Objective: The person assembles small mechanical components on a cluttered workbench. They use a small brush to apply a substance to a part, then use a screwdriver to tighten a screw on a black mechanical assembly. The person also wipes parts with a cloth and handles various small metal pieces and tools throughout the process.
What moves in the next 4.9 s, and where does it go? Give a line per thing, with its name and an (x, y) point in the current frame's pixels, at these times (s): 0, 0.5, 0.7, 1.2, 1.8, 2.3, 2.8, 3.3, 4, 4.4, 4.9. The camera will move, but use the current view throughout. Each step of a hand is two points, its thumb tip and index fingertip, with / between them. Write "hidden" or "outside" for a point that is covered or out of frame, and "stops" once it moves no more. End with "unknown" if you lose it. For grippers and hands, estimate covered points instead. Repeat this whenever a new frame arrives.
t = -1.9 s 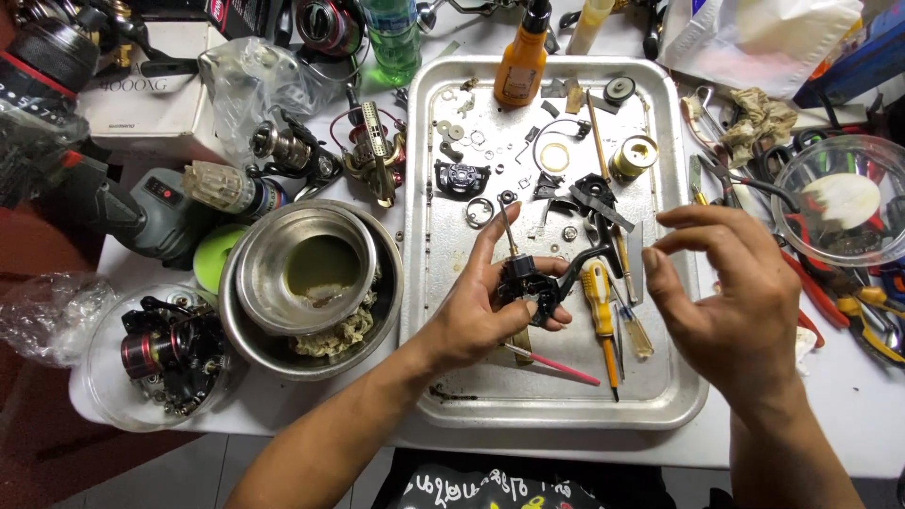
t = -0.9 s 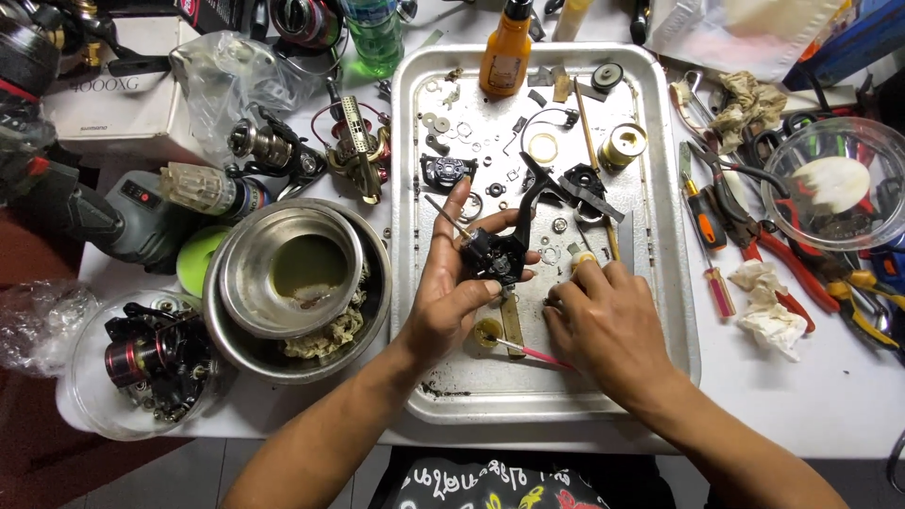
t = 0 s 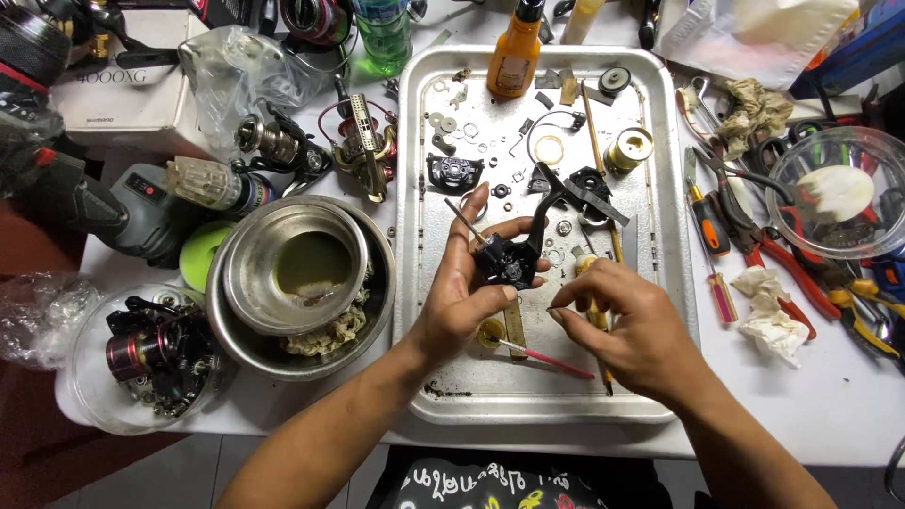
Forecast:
black fishing reel body: (515, 260) (519, 264) (517, 263) (516, 261) (503, 258) (507, 262) (510, 271) (520, 283) (527, 288) (513, 273) (510, 272)
tiny metal screw: (550, 310) (547, 279) (545, 281) (545, 286) (535, 275) hidden hidden hidden hidden hidden hidden
left hand: (511, 292)/(486, 191) (527, 297)/(491, 189) (534, 295)/(489, 189) (533, 289)/(488, 189) (521, 280)/(482, 185) (533, 284)/(497, 194) (531, 300)/(502, 192) (536, 319)/(514, 197) (543, 325)/(523, 201) (529, 305)/(514, 212) (525, 298)/(515, 224)
right hand: (558, 315)/(558, 311) (558, 287)/(562, 281) (555, 287)/(559, 280) (546, 297)/(548, 286) (546, 274)/(546, 269) (541, 287)/(547, 283) (547, 297)/(543, 301) (560, 329)/(555, 306) (559, 336)/(556, 322) (535, 285)/(550, 280) (531, 283)/(555, 294)

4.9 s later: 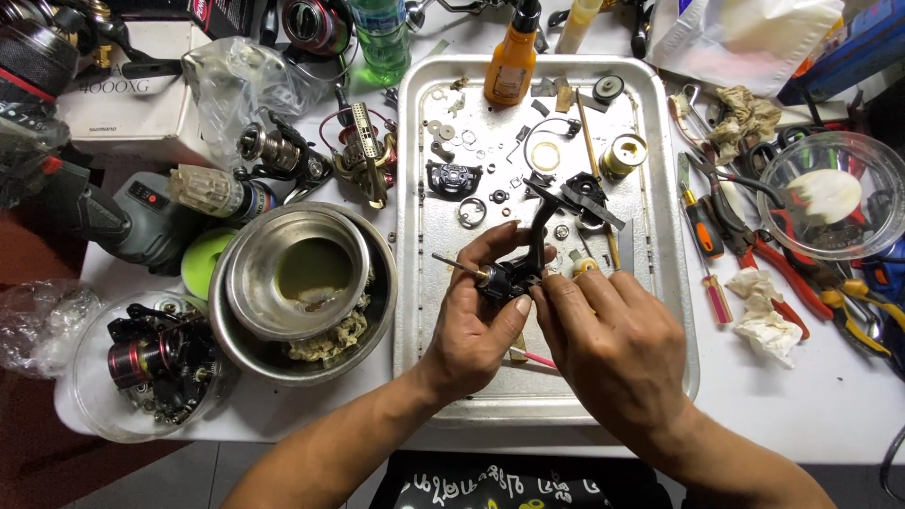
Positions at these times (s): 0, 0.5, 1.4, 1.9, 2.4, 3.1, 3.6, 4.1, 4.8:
black fishing reel body: (512, 276) (511, 279) (514, 282) (516, 284) (513, 288) (521, 296) stops
left hand: (527, 301)/(516, 229) (524, 304)/(516, 233) (533, 304)/(524, 230) (533, 300)/(518, 233) (535, 303)/(515, 233) (538, 319)/(538, 237) (543, 316)/(532, 237) (540, 311)/(529, 237) (535, 310)/(527, 237)
right hand: (532, 286)/(556, 297) (531, 288)/(560, 307) (535, 287)/(557, 283) (547, 293)/(551, 287) (546, 289)/(544, 298) (554, 298)/(563, 301) (540, 299)/(552, 302) (555, 307)/(586, 292) (545, 300)/(576, 292)

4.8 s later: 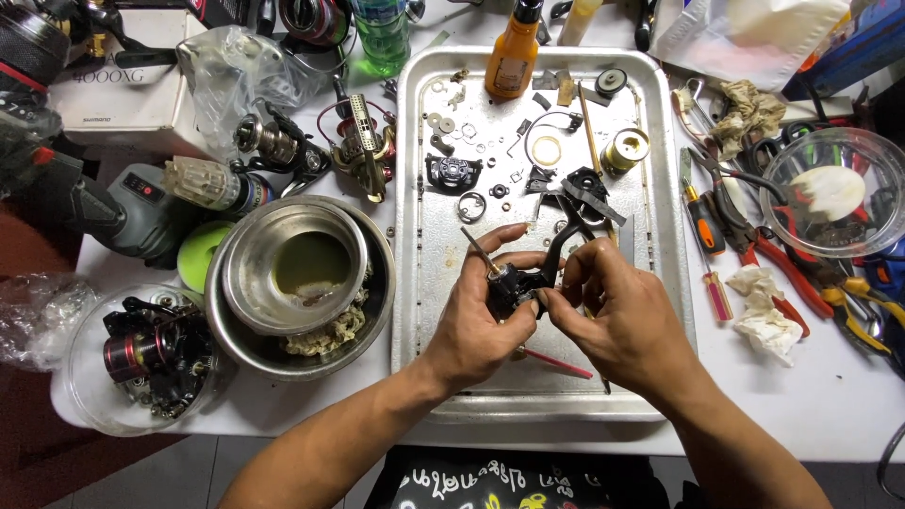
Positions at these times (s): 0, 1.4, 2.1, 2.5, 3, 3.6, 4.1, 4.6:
black fishing reel body: (518, 287) (517, 282) (520, 285) (518, 282) (500, 277) (484, 260) (484, 262) (491, 264)
yellow screwdriver: (591, 311) (591, 311) (591, 311) (591, 311) (591, 311) (591, 311) (634, 289) (670, 293)
left hand: (534, 306)/(526, 233) (525, 290)/(518, 221) (516, 286)/(511, 216) (493, 264)/(504, 211) (465, 245)/(487, 200) (448, 232)/(465, 187) (450, 232)/(470, 191) (494, 252)/(478, 193)
right hand: (544, 296)/(575, 289) (618, 290)/(622, 284) (738, 315)/(777, 313) (760, 328)/(780, 326) (765, 328)/(775, 331) (612, 310)/(641, 289) (619, 290)/(634, 285) (662, 308)/(661, 278)

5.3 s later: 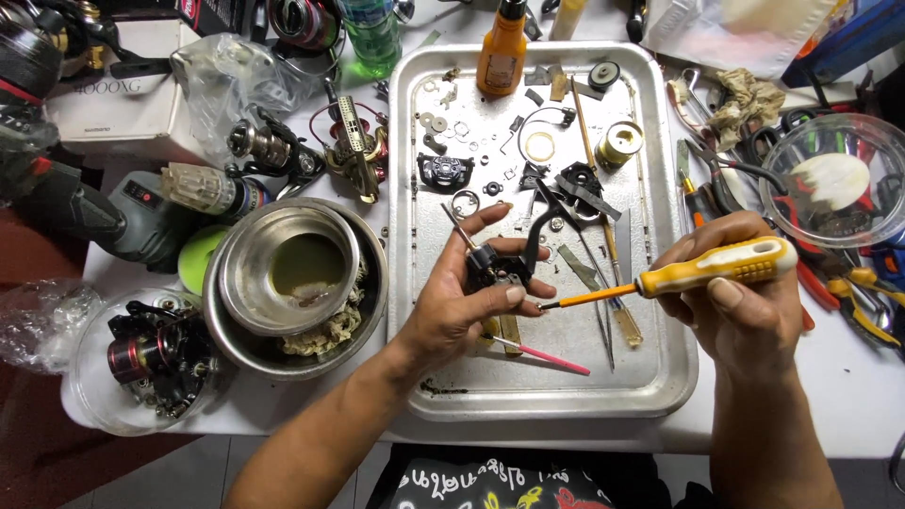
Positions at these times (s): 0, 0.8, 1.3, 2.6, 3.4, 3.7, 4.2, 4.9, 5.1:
black fishing reel body: (502, 271) (505, 276) (505, 276) (513, 286) (519, 292) (518, 293) (522, 300) (512, 268) (511, 264)
yellow screwdriver: (686, 274) (687, 274) (689, 277) (690, 278) (688, 279) (686, 281) (679, 284) (676, 298) (659, 299)
left hand: (518, 295)/(507, 216) (527, 305)/(501, 195) (533, 304)/(497, 193) (538, 317)/(511, 200) (543, 323)/(519, 205) (543, 325)/(520, 205) (545, 330)/(528, 212) (505, 319)/(503, 204) (506, 322)/(504, 202)
right hand: (715, 289)/(699, 255) (715, 293)/(699, 260) (718, 302)/(707, 265) (720, 300)/(702, 261) (713, 295)/(696, 261) (714, 295)/(694, 261) (694, 298)/(697, 253) (677, 315)/(709, 284) (654, 322)/(688, 287)

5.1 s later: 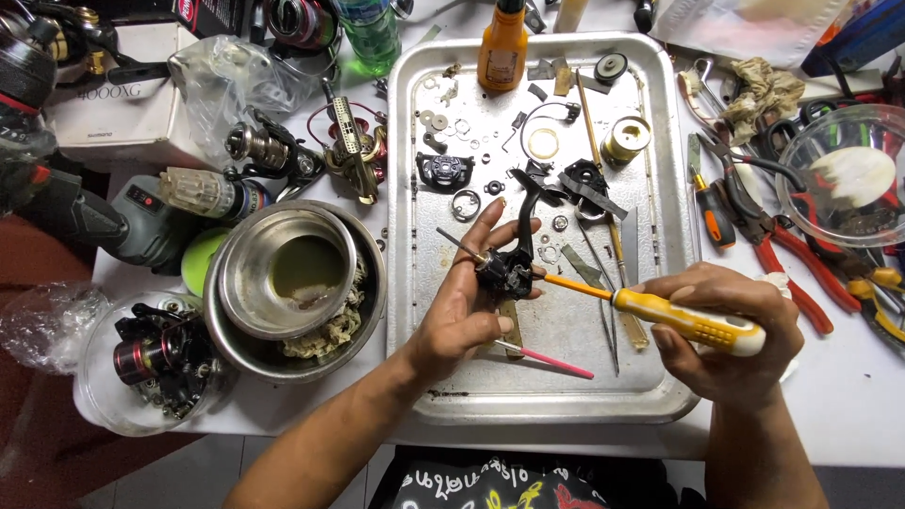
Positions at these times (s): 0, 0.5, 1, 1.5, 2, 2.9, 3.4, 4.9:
black fishing reel body: (508, 270) (511, 271) (508, 268) (493, 261) (477, 254) stops
yellow screwdriver: (658, 310) (651, 306) (645, 294) (629, 283) (612, 262) (607, 272) (603, 270) (591, 274)
left hand: (502, 329)/(501, 206) (508, 332)/(507, 209) (510, 333)/(502, 208) (502, 329)/(483, 204) (496, 325)/(462, 197) (499, 305)/(464, 185) (502, 298)/(469, 183) (491, 293)/(465, 185)
right hand: (657, 330)/(692, 294) (649, 323)/(683, 292) (647, 327)/(699, 280) (696, 309)/(672, 294) (679, 279)/(668, 254) (673, 301)/(672, 259) (664, 290)/(655, 272) (641, 300)/(648, 281)

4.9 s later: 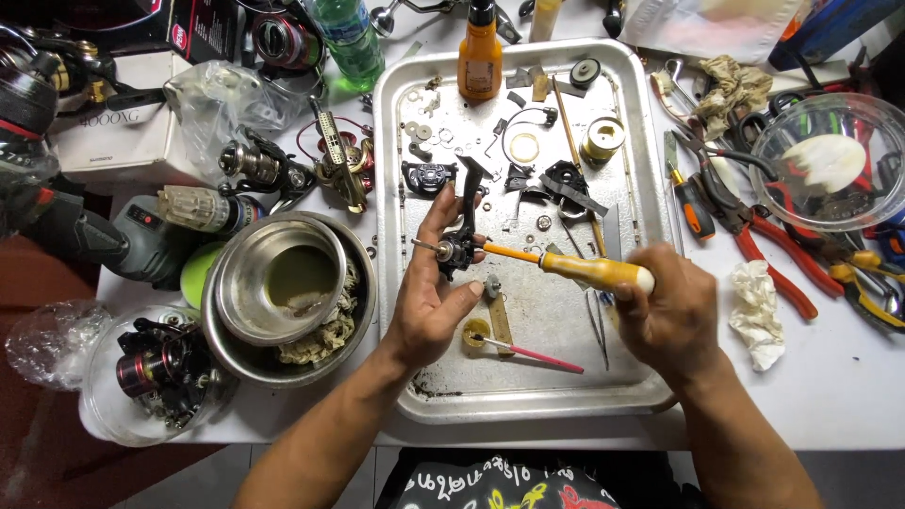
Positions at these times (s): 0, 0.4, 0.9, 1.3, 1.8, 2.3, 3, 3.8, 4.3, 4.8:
left hand: (472, 289)/(443, 187) (472, 288)/(446, 187) (469, 279)/(445, 188) (466, 284)/(444, 189) (463, 271)/(443, 186) (462, 262)/(449, 186) (461, 257)/(455, 186) (449, 246)/(448, 187) stops
right hand: (617, 289)/(627, 272) (612, 290)/(629, 285) (618, 277)/(620, 286) (613, 279)/(627, 290) (610, 284)/(622, 260) (609, 291)/(624, 282) (613, 282)/(624, 257) (596, 291)/(614, 267) (604, 284)/(621, 259) (601, 281)/(616, 271)

